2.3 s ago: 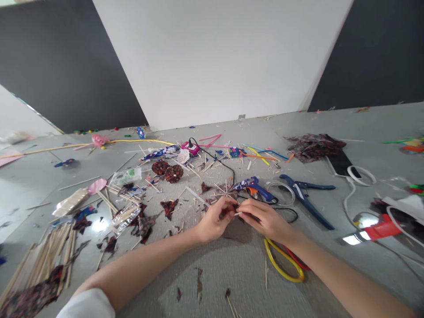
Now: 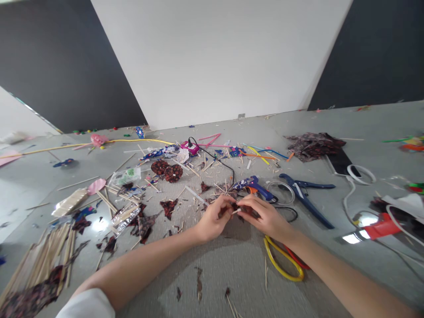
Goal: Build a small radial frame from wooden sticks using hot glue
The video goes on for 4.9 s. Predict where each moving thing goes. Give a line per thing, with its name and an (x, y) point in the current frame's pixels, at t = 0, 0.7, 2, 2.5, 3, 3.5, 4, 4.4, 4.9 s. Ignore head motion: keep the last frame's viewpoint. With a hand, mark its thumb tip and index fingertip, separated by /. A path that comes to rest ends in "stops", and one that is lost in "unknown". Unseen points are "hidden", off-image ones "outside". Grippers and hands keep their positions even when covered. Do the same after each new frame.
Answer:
left hand: (235, 209)/(236, 204) (235, 209)/(236, 204) (234, 209)/(236, 204) (234, 209)/(236, 204) (235, 210)/(236, 204) (236, 211)/(236, 204) (233, 208)/(234, 202) (211, 201)/(211, 191) (222, 212)/(230, 203)
right hand: (240, 213)/(236, 207) (240, 214)/(235, 207) (246, 207)/(242, 208) (243, 209)/(241, 208) (242, 211)/(239, 208) (247, 204)/(245, 209) (243, 210)/(241, 210) (248, 205)/(249, 209) (253, 203)/(252, 208)

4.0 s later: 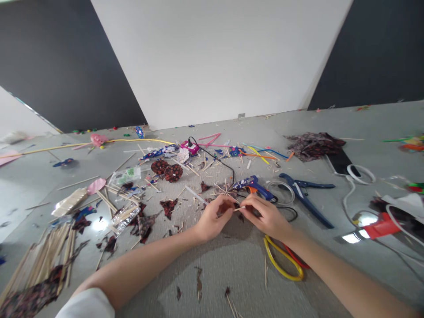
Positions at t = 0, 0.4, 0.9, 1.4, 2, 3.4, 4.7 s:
wooden stick: (238, 208) (234, 205) (239, 206) (240, 204) (239, 204) (242, 197) (266, 175)
left hand: (233, 207)/(233, 202) (211, 200)/(211, 191) (221, 212)/(230, 203) (221, 201)/(224, 188) (220, 201)/(222, 189) stops
right hand: (242, 210)/(241, 210) (248, 205)/(248, 209) (252, 203)/(252, 208) (253, 201)/(254, 206) (251, 200)/(252, 206) (254, 193)/(253, 202) (260, 186)/(270, 190)

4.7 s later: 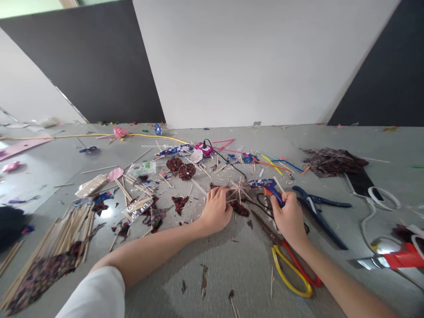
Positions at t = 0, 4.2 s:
wooden stick: (280, 185) (298, 185)
radial stick frame with dark fabric: (238, 189) (232, 177)
left hand: (227, 206)/(232, 192) (228, 171)/(223, 174)

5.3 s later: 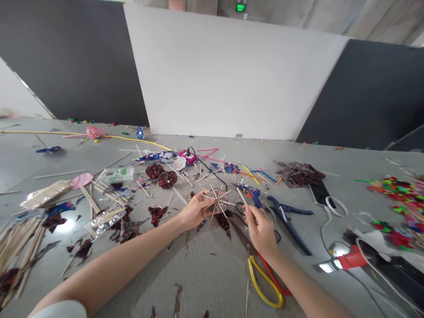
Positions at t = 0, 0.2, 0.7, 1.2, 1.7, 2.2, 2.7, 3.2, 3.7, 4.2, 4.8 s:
wooden stick: (242, 198) (238, 203) (229, 208) stops
right hand: (248, 210)/(242, 210) (244, 213)/(239, 209) (239, 216)/(234, 217) (237, 217)/(231, 217) (237, 217)/(231, 218) (238, 217)/(231, 217) (239, 217)/(232, 219) (241, 217)/(230, 211) (236, 218)/(228, 210) stops

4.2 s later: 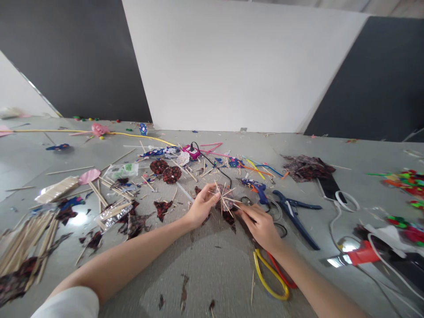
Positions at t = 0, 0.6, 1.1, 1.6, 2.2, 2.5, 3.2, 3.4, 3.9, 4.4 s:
left hand: (219, 193)/(219, 187) (221, 195)/(220, 190) (221, 196)/(219, 197) (222, 195)/(224, 196) (219, 192)/(225, 197) (222, 197)/(224, 196) (225, 201)/(225, 198) stops
right hand: (241, 212)/(233, 204) (241, 211)/(233, 204) (241, 211)/(232, 204) (241, 211)/(233, 203) (241, 212)/(233, 203) (240, 212)/(233, 204) (240, 212)/(234, 204) (240, 212)/(240, 209) (241, 212)/(243, 213) (242, 211)/(242, 216)

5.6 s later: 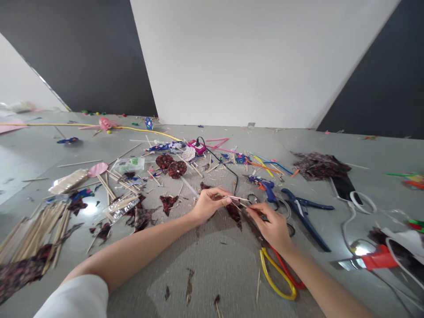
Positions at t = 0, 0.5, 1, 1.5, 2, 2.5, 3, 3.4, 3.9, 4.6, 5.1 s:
left hand: (232, 201)/(231, 198) (233, 200)/(231, 198) (232, 199)/(235, 194) (229, 193)/(230, 187) (230, 197)/(230, 194) (231, 199)/(232, 196) (232, 201)/(231, 199) (234, 204)/(231, 201) (234, 205)/(231, 202) (232, 201)/(231, 200) (227, 187)/(226, 191)
right hand: (249, 210)/(248, 211) (248, 210)/(247, 215) (246, 210)/(245, 209) (246, 211)/(244, 209) (247, 211)/(244, 209) (248, 209)/(244, 209) (249, 209)/(245, 211) (248, 209)/(244, 211) (250, 208)/(244, 206) (259, 210)/(252, 203) (260, 214)/(256, 212)

